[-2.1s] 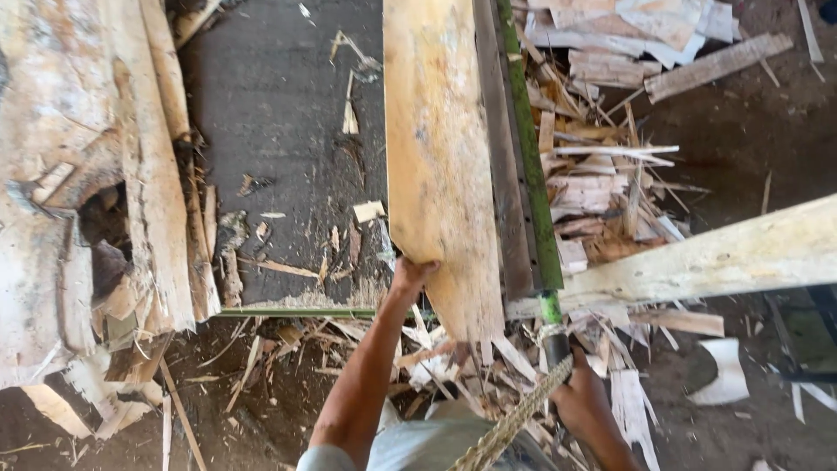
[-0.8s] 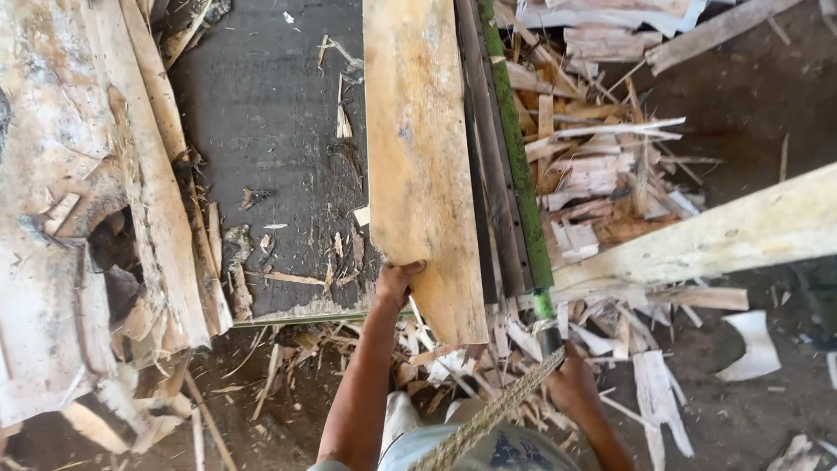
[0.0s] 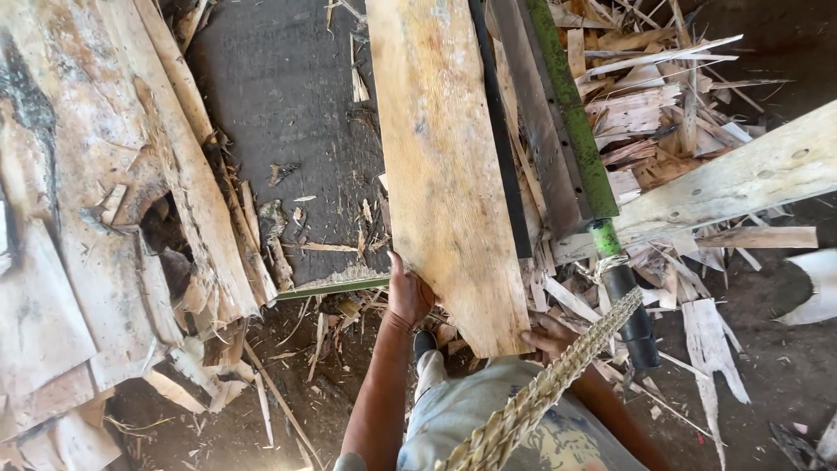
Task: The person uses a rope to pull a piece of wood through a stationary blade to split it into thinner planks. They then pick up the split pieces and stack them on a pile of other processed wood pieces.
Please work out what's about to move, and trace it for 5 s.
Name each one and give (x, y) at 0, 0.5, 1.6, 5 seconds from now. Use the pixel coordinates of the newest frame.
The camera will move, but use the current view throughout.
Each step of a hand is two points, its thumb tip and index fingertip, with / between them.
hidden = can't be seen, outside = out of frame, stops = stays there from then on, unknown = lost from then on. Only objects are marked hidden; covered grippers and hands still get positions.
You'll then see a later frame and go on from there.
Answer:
long trimmed veneer sheet with tapered end: (442, 157) (432, 141) (440, 94) (3, 374)
left hand: (390, 251)/(432, 256) (372, 203)/(405, 204) (456, 228)/(424, 207) outside
right hand: (537, 329)/(536, 316) (521, 324)/(524, 307) (492, 335)/(484, 318) (177, 433)/(190, 393)

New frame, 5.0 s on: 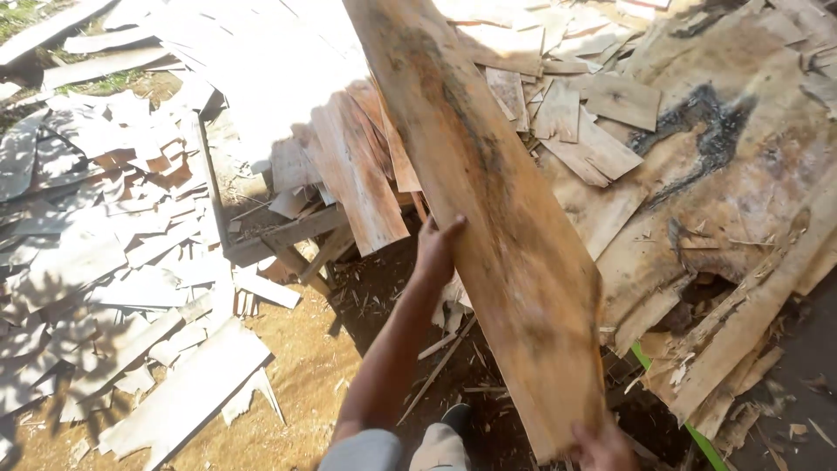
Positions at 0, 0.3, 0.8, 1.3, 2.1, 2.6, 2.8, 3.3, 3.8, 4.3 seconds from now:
long trimmed veneer sheet with tapered end: (490, 209) (384, 111) stops
dark forked bark strip: (700, 118) (700, 118) (700, 118) (700, 118) (700, 118) (747, 130) (744, 129) (766, 105) (794, 152) outside
left hand: (461, 216)/(449, 211) (432, 271)/(439, 272) (556, 342)/(555, 327) (605, 313)/(603, 269) (717, 222)/(695, 195) (703, 203)/(692, 196) (714, 190)/(695, 189) (744, 126)/(739, 130) (738, 249)/(736, 252) (663, 182)/(666, 143)
right hand: (576, 421)/(584, 399) (500, 277)/(506, 249) (569, 446)/(579, 434) (632, 399)/(627, 387) (666, 294)/(667, 288) (667, 295)/(658, 290) (665, 299)/(656, 296) (685, 303)/(681, 299) (754, 275)/(728, 267) (825, 347)/(828, 335)

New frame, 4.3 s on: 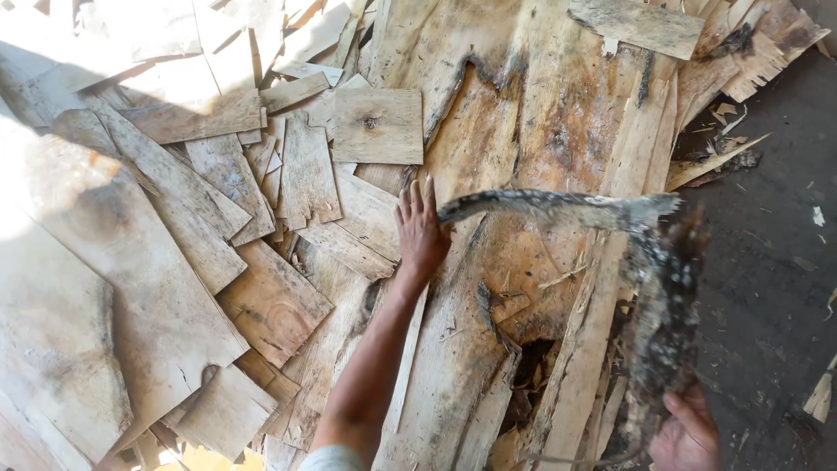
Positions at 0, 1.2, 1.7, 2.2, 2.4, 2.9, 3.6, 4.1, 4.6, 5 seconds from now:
dark forked bark strip: (660, 262) (646, 347) (698, 397) hidden hidden hidden hidden hidden hidden hidden
long narrow veneer strip: (621, 183) (621, 183) (621, 183) (621, 183) (621, 183) (621, 183) (591, 320) (596, 302) (593, 285) (595, 304)
left hand: (449, 221)/(425, 179) (574, 380)/(580, 361) unknown
right hand: (666, 396)/(667, 366) (616, 375)/(584, 359) (631, 408)/(644, 405) outside (636, 454)/(646, 445) (531, 470)/(578, 450) (578, 463)/(629, 465) (601, 460)/(617, 448) (542, 448)/(578, 424) (542, 438)/(588, 421)

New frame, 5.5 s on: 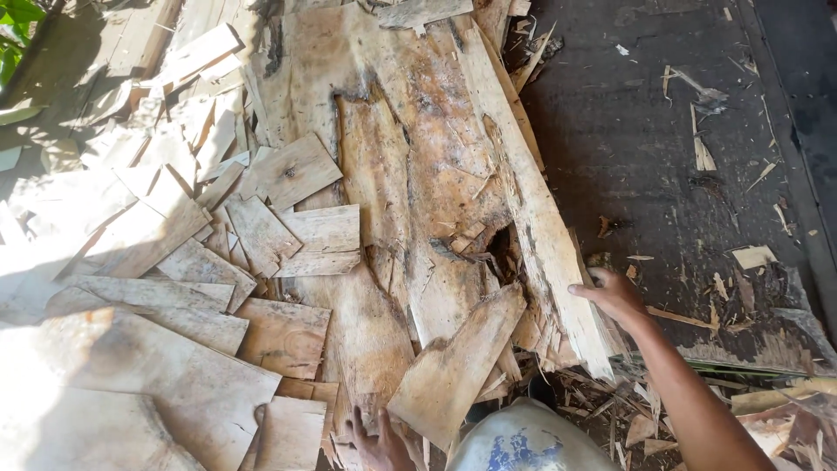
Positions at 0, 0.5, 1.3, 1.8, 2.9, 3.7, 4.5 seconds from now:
large stained veneer sheet with split middle: (438, 150) (431, 151) (442, 150) (451, 144) (428, 132) (468, 185) (454, 164)
long narrow veneer strip: (534, 196) (533, 184) (503, 159) stops
short veneer offcut with one wavy edge: (455, 366) (455, 366) (455, 366) (463, 384) (561, 256) (521, 309) (522, 298)
left hand: (383, 407)/(360, 402) (355, 424)/(354, 418) (400, 409)/(405, 432) (393, 364)/(386, 371) (379, 316)/(374, 305) (390, 363)/(385, 361) (379, 350)/(377, 342)
right hand: (572, 289)/(599, 270) (569, 269)/(575, 255) (530, 307)/(526, 273) (516, 366)/(486, 320) (564, 293)/(564, 286) (544, 327)/(551, 307) (535, 324)/(568, 288)

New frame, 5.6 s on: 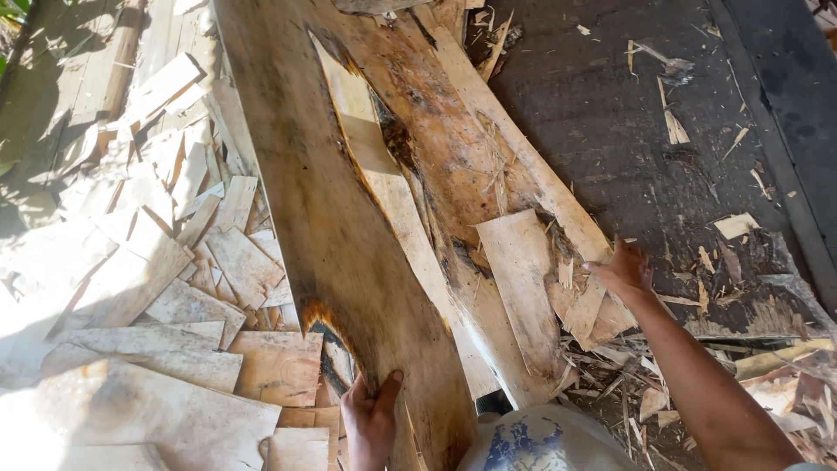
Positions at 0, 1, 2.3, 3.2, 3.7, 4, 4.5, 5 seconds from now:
large stained veneer sheet with split middle: (438, 144) (456, 148) (443, 127) (441, 136) (450, 153) (448, 156) (449, 143) (458, 141)
long narrow veneer strip: (530, 164) (622, 107) (684, 124) stops
left hand: (395, 372)/(398, 369) (357, 324)/(355, 318) (376, 333)/(360, 337) (386, 339)/(382, 323) (368, 346)/(364, 329) (372, 355)/(368, 336) (385, 352)/(378, 345) (386, 363)/(379, 355)
right hand: (584, 264)/(623, 233) (653, 248)/(694, 226) (577, 272)/(617, 225) (578, 278)/(616, 236) (586, 261)/(625, 227) (585, 242)/(615, 251) (562, 237)/(587, 215) (583, 216)/(601, 195)

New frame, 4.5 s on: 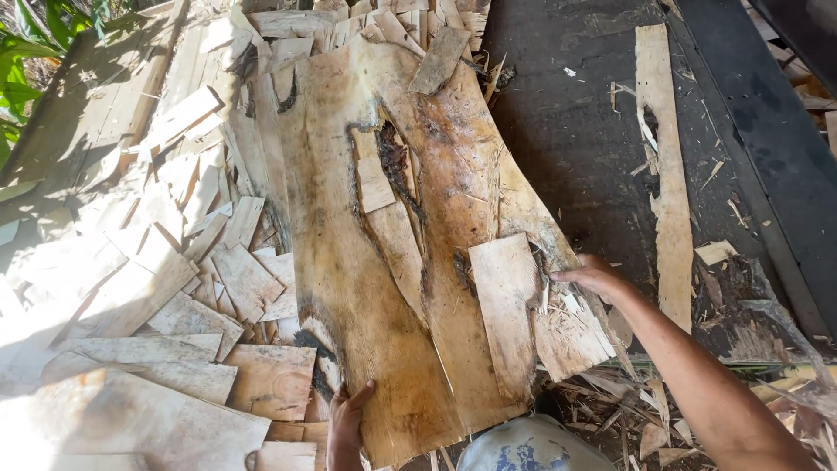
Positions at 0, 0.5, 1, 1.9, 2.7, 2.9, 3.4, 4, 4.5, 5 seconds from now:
large stained veneer sheet with split middle: (445, 183) (452, 182) (466, 170) (502, 147) (518, 149) (510, 148) (533, 153) (522, 173) (518, 170) (504, 174)
short veneer offcut with one wavy edge: (505, 307) (505, 307) (505, 307) (505, 307) (518, 308) (528, 303) (542, 324) (506, 323) (511, 323) (481, 321)
left hand: (370, 382)/(365, 375) (370, 393)/(365, 386) (347, 401)/(327, 407) (349, 436)/(343, 448) (545, 357)/(510, 338) (568, 359)/(537, 338) (564, 371)/(516, 355) (517, 371)/(500, 356) (504, 361)/(501, 357) (473, 355)/(470, 342)
right hand: (552, 278)/(577, 258) (569, 257)/(589, 239) (604, 254)/(609, 245) (632, 246)/(638, 243) (627, 254)/(630, 250) (615, 257)/(617, 261) (646, 233)/(646, 234) (638, 261)/(632, 255) (665, 273)/(676, 243) (655, 305)/(653, 300)

